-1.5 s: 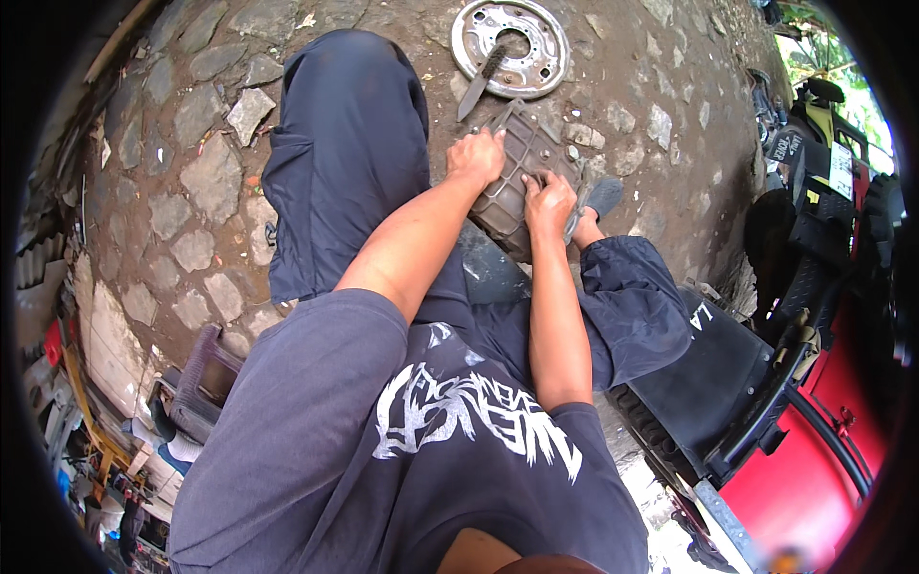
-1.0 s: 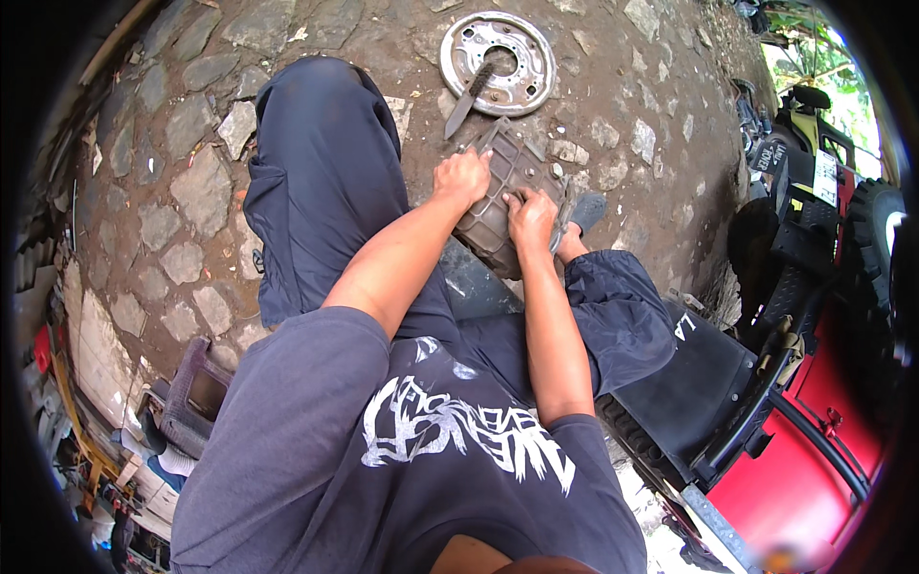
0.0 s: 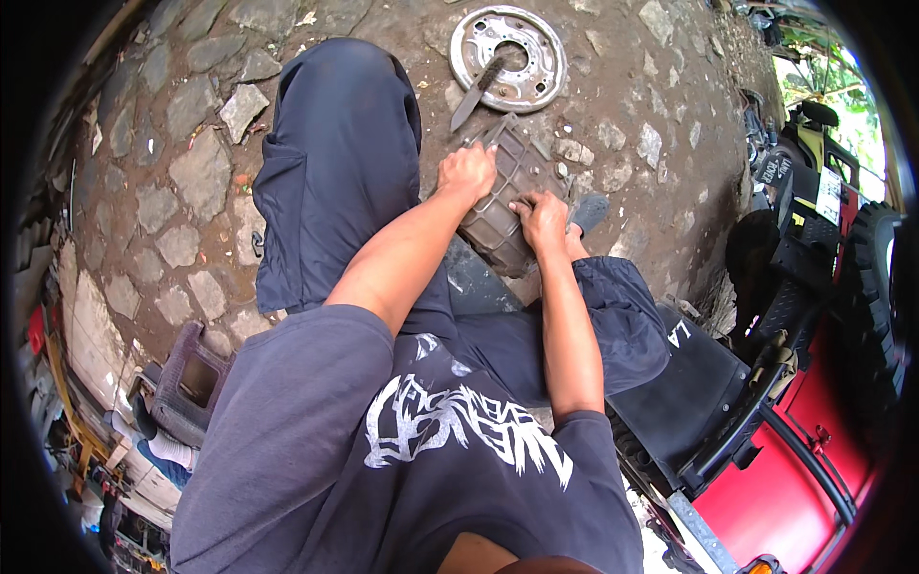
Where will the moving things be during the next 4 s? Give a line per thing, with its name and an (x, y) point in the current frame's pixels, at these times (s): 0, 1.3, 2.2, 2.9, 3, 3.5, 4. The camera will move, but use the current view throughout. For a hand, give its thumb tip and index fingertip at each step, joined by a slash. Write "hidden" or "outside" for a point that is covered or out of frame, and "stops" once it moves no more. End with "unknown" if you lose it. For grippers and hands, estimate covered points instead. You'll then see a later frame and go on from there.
reddish-brown sandpaper piece: hidden hidden (703, 165) (736, 160) (735, 157) (739, 135) (739, 147)
left hand: (496, 149)/(479, 155) (493, 144)/(476, 150) (713, 146)/(700, 124) (735, 158)/(732, 139) (740, 159)/(733, 137) (750, 107)/(739, 96) (738, 141)/(733, 120)
right hand: (513, 206)/(520, 198) (513, 201)/(522, 194) (713, 167)/(714, 148) (748, 162)/(741, 146) (748, 164)/(742, 144) (747, 152)/(745, 133) (745, 155)/(744, 137)

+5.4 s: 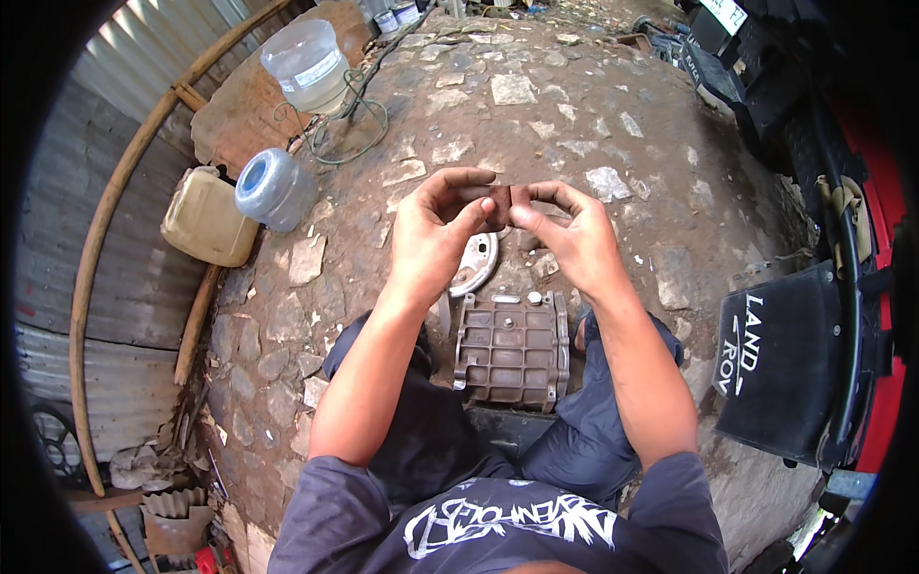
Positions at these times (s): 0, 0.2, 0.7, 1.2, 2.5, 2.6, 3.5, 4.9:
reddish-brown sandpaper piece: (497, 205) (516, 190) (518, 197) (513, 213) (504, 225) (512, 224) (545, 220) (493, 274)
left hand: (487, 201)/(485, 175) (476, 198)/(474, 174) (496, 203)/(492, 191) (494, 214)/(491, 208) (489, 215)/(475, 181) (492, 214)/(469, 171) (516, 239)/(511, 200) (497, 280)/(502, 273)
right hand: (522, 205)/(520, 194) (552, 184)/(545, 179) (538, 196)/(538, 174) (521, 218)/(517, 200) (528, 220)/(516, 206) (526, 228)/(518, 205) (531, 226)/(540, 193) (547, 309)/(570, 305)

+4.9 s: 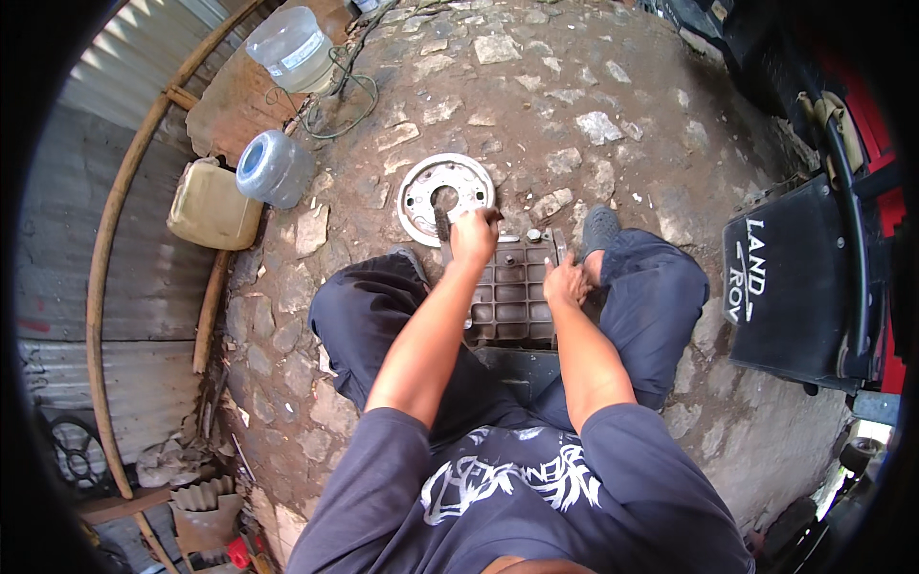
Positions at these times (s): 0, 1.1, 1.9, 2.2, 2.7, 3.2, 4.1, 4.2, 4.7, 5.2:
left hand: (495, 221)/(500, 214) (516, 275)/(507, 254) (515, 272)/(507, 253) (514, 267)/(503, 249) (512, 270)/(502, 251) (511, 275)/(504, 254) (509, 268)/(501, 248) (512, 265)/(504, 246) (512, 264)/(504, 250) (513, 264)/(505, 256)
right hand: (549, 249)/(573, 244) (550, 248)/(568, 264) (550, 247)/(566, 263) stops

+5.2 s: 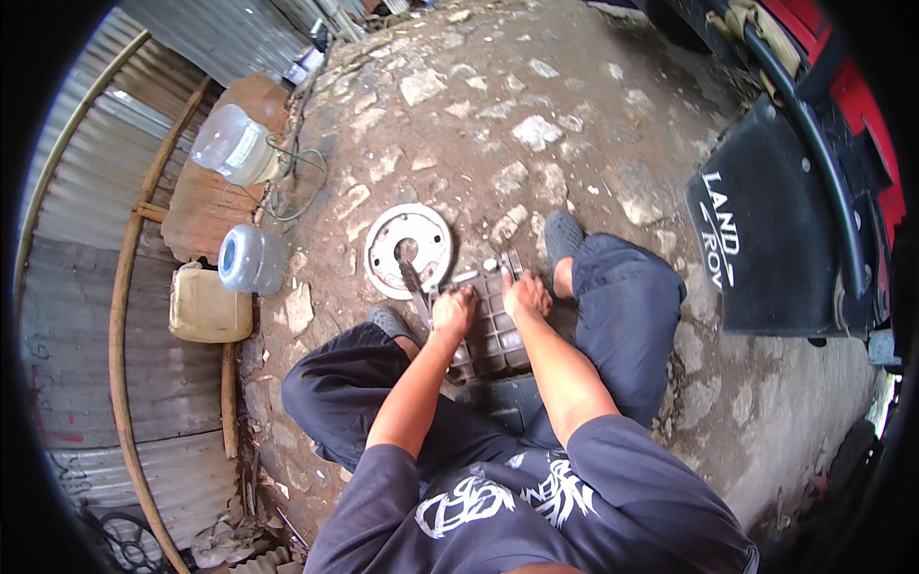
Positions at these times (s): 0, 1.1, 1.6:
left hand: (476, 297)/(468, 291) (374, 167)/(388, 157) (374, 191)/(377, 172)
right hand: (503, 269)/(525, 274) (510, 261)/(534, 251) (398, 182)/(403, 166)

